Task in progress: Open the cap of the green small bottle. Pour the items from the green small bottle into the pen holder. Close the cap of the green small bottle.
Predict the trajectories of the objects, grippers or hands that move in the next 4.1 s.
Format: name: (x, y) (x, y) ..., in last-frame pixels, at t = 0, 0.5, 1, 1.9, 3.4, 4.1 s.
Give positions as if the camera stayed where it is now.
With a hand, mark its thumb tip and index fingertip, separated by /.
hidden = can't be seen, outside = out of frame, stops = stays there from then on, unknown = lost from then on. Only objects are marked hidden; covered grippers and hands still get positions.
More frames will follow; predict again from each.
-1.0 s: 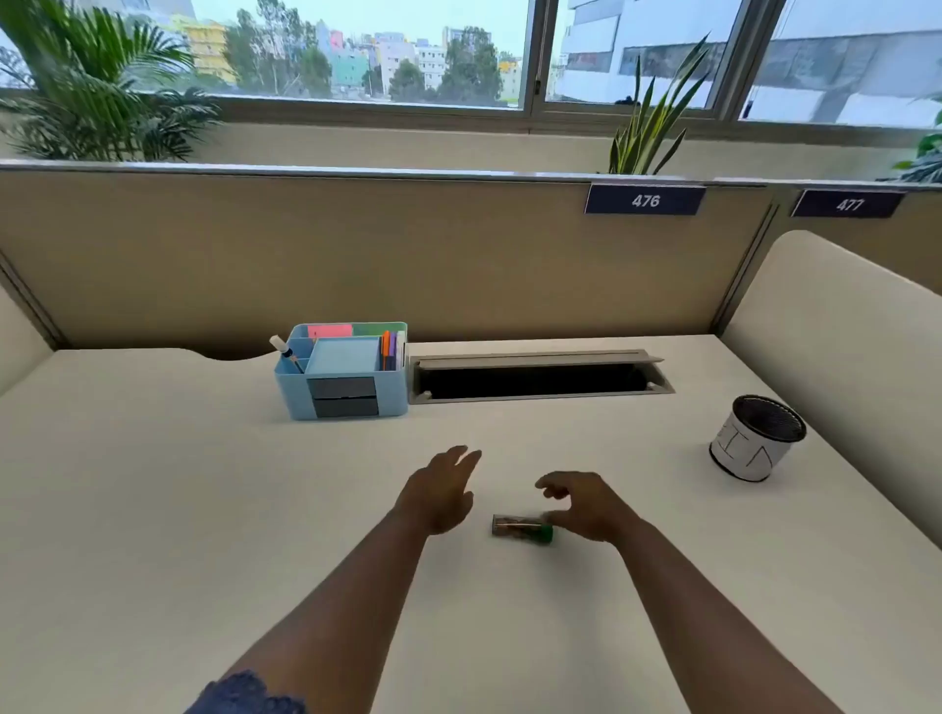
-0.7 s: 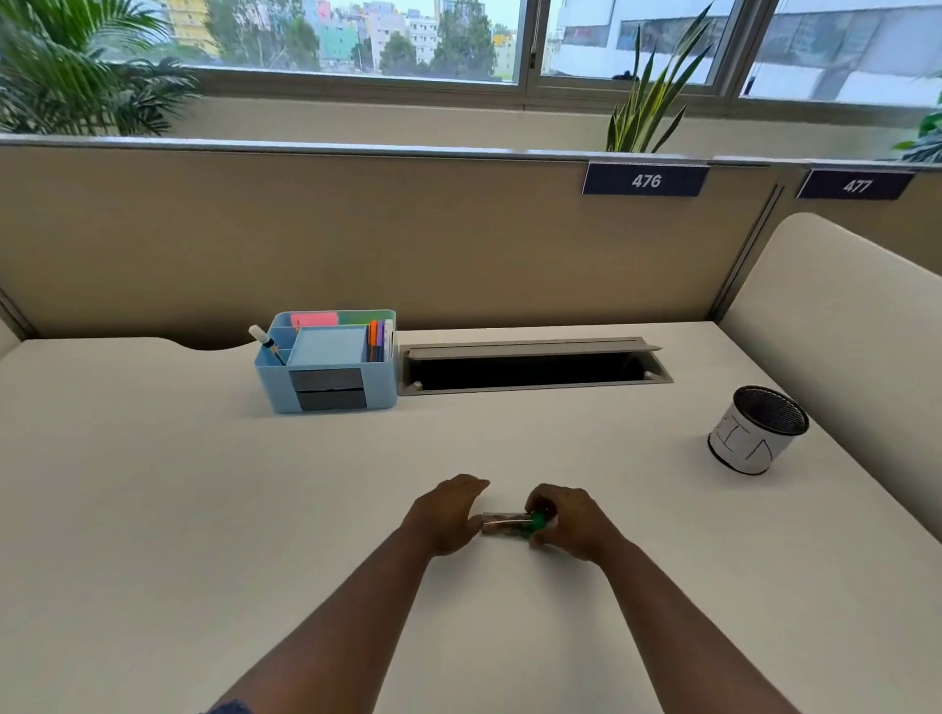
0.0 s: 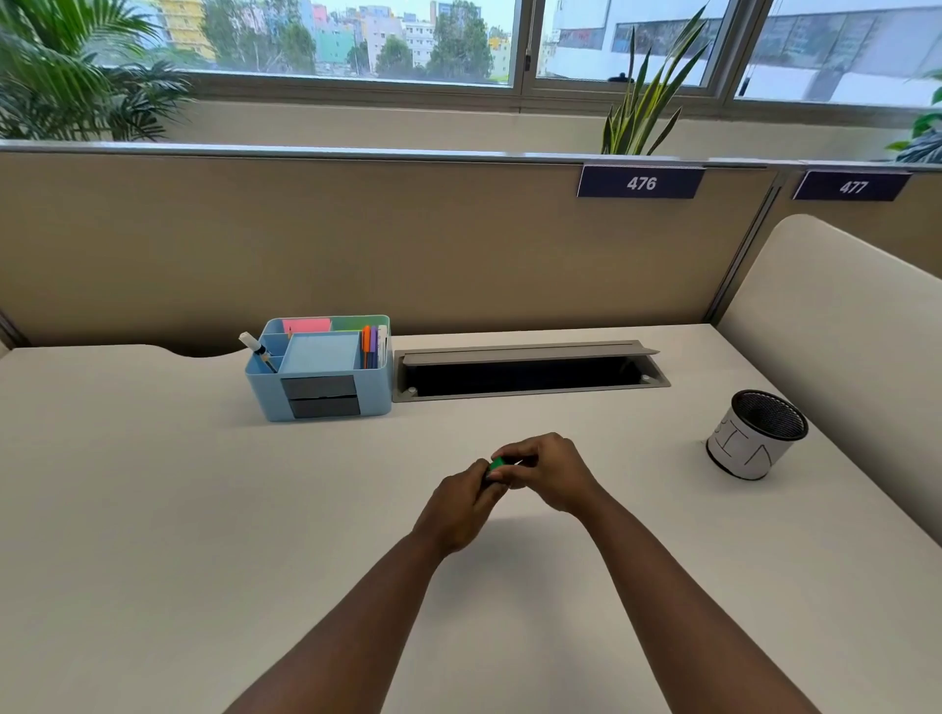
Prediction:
small clear bottle: (486, 477) (472, 467) (477, 487) (651, 441) (790, 424) (568, 405)
green bottle cap: (496, 465) (527, 470) (549, 513) stops
left hand: (501, 479)/(498, 487) (484, 475)/(485, 467) (486, 483)/(481, 465) (560, 459)/(545, 440) (519, 485)/(504, 450) (566, 409)/(557, 396)
right hand: (492, 474)/(491, 462) (517, 481)/(516, 465) (539, 527)/(540, 502) (649, 469)/(653, 453) (801, 440)/(812, 415) (588, 418)/(571, 428)

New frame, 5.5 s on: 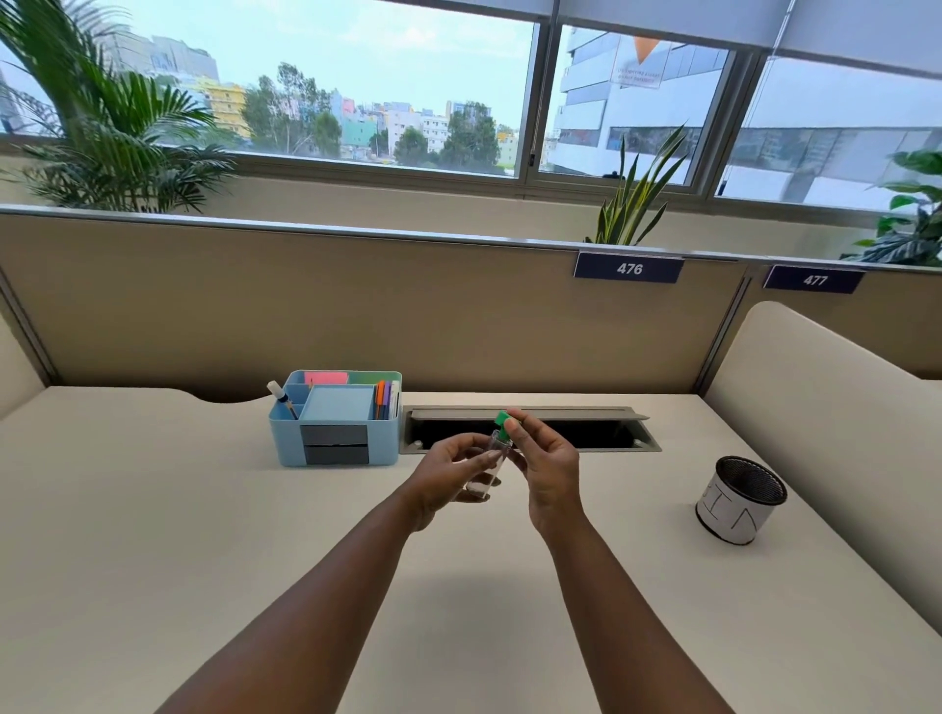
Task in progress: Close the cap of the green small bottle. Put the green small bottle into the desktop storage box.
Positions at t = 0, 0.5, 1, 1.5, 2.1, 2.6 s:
small clear bottle: (492, 458) (484, 456) (490, 453) (469, 463) (376, 423) (309, 389)
green bottle cap: (503, 424) (499, 436) (507, 447) (485, 459) (395, 411) (324, 378)
left hand: (499, 454)/(505, 444) (495, 445)/(510, 452) (500, 463)/(504, 456) (483, 477)/(476, 452) (269, 450)/(268, 414) (271, 443)/(271, 416)
right hand: (507, 425)/(504, 411) (505, 439)/(494, 420) (502, 449)/(502, 445) (483, 460)/(486, 451) (391, 415)/(398, 400) (321, 386)/(327, 373)

